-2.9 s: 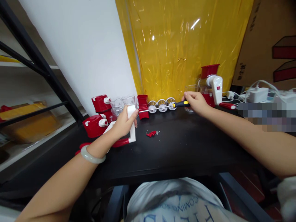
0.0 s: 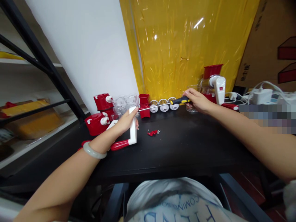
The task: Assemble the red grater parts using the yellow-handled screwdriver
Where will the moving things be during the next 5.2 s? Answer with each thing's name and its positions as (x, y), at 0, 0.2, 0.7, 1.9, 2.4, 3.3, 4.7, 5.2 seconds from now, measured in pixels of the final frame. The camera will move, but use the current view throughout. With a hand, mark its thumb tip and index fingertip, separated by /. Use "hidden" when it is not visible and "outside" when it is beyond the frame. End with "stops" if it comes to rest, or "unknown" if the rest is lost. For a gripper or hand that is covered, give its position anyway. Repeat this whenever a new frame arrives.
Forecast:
left hand: (139, 107)/(138, 116) (139, 107)/(137, 116) (139, 107)/(138, 117) (137, 105)/(138, 121) (139, 107)/(139, 122) (139, 108)/(139, 125) stops
right hand: (181, 91)/(184, 96) (180, 94)/(184, 92) (184, 90)/(186, 91) (182, 92)/(188, 90) (184, 89)/(187, 92) (181, 93)/(186, 91) (181, 91)/(183, 98) (186, 96)/(188, 89)

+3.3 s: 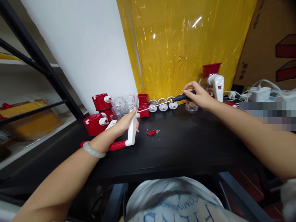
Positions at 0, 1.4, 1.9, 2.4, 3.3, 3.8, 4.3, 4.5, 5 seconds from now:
right hand: (180, 92)/(185, 90) (180, 91)/(182, 97) (185, 95)/(186, 89) (184, 95)/(188, 85) (184, 85)/(188, 87) (187, 81)/(188, 90) (187, 82)/(188, 90) (183, 91)/(187, 87) (182, 89)/(187, 89)

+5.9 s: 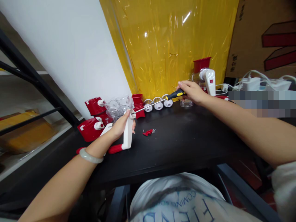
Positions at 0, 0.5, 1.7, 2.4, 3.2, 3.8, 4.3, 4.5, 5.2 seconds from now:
yellow and black screwdriver: (163, 100) (163, 100) (165, 98) (166, 99) (166, 99) (167, 100) (168, 106) stops
white crank handle with red grip: (128, 137) (127, 137) (129, 139) (130, 140) (129, 139) (129, 138) (130, 141) (130, 142) (131, 144)
small metal screw: hidden hidden hidden hidden hidden (140, 120) (145, 128) stops
left hand: (131, 108)/(135, 123) (131, 108)/(133, 125) (135, 111)/(136, 129) (137, 112)/(136, 130) (137, 112)/(136, 129) (137, 111)/(136, 125) (141, 123)/(135, 125) (141, 125)/(136, 123) (143, 127)/(145, 127)
right hand: (176, 82)/(179, 88) (177, 82)/(178, 90) (179, 78)/(182, 85) (178, 78)/(182, 85) (179, 77)/(183, 85) (179, 79)/(182, 86) (177, 87)/(179, 92) (177, 89)/(178, 94) (175, 90)/(178, 95)

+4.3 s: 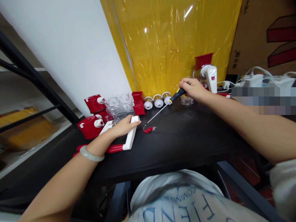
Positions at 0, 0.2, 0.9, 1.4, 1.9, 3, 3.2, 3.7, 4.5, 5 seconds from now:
yellow and black screwdriver: (168, 103) (169, 104) (169, 105) (167, 104) (168, 103) (167, 103) (165, 104) (164, 113) (169, 112) (169, 112)
white crank handle with red grip: (130, 139) (130, 139) (131, 142) (131, 142) (131, 142) (131, 139) (129, 139) (127, 143) (128, 125) (117, 110)
left hand: (141, 121)/(135, 122) (141, 122)/(136, 121) (143, 125)/(145, 124) (145, 127)/(145, 126) (145, 127)/(144, 128) (140, 125)/(136, 122) (137, 124)/(135, 124) (142, 130)/(138, 125) (131, 112)/(128, 100) (129, 110)/(113, 100)
right hand: (178, 84)/(180, 89) (178, 86)/(179, 91) (175, 87)/(179, 92) (175, 84)/(179, 90) (177, 83)/(180, 89) (176, 87)/(180, 93) (174, 90)/(179, 95) (175, 113)/(176, 108) (155, 110)/(154, 112) (123, 105)/(130, 111)

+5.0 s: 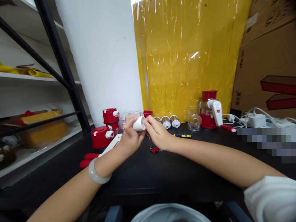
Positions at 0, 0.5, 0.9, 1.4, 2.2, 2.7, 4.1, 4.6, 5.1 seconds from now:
white crank handle with red grip: (138, 126) (146, 129) (145, 128) (144, 127) (129, 132) (128, 138) (113, 132) (113, 131) (112, 130)
white crank cover plate: hidden hidden hidden hidden (144, 137) (149, 135) (128, 152) (114, 157) (110, 158)
left hand: (146, 128)/(139, 119) (150, 134)/(153, 120) (149, 132)/(152, 120) (148, 131)/(151, 117) (128, 113)/(125, 105) (139, 121)/(139, 119) (126, 119)/(130, 117) (125, 118)/(128, 115) (123, 116)/(127, 114)
right hand: (143, 122)/(147, 128) (146, 125)/(148, 130) (148, 123)/(150, 128) (149, 122)/(152, 127) (145, 128)/(147, 131) (150, 124)/(151, 125) (133, 144)/(133, 141) (120, 149)/(113, 143) (115, 150)/(109, 154)

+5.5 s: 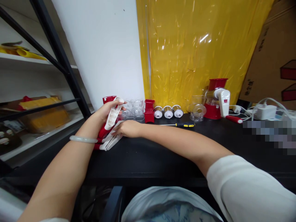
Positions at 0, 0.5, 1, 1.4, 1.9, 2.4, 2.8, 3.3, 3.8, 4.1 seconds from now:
white crank handle with red grip: (112, 118) (123, 126) (131, 127) (138, 127) (145, 127) stops
left hand: (124, 104)/(127, 103) (133, 99)/(138, 114) unknown
right hand: (121, 135)/(114, 138) (146, 112)/(143, 111) (144, 124)/(143, 126) (144, 126)/(147, 127) (153, 120)/(151, 121) (154, 121)/(153, 122) (155, 122)/(152, 122) (155, 121)/(151, 123) (157, 121)/(154, 121) (162, 128)/(159, 130)

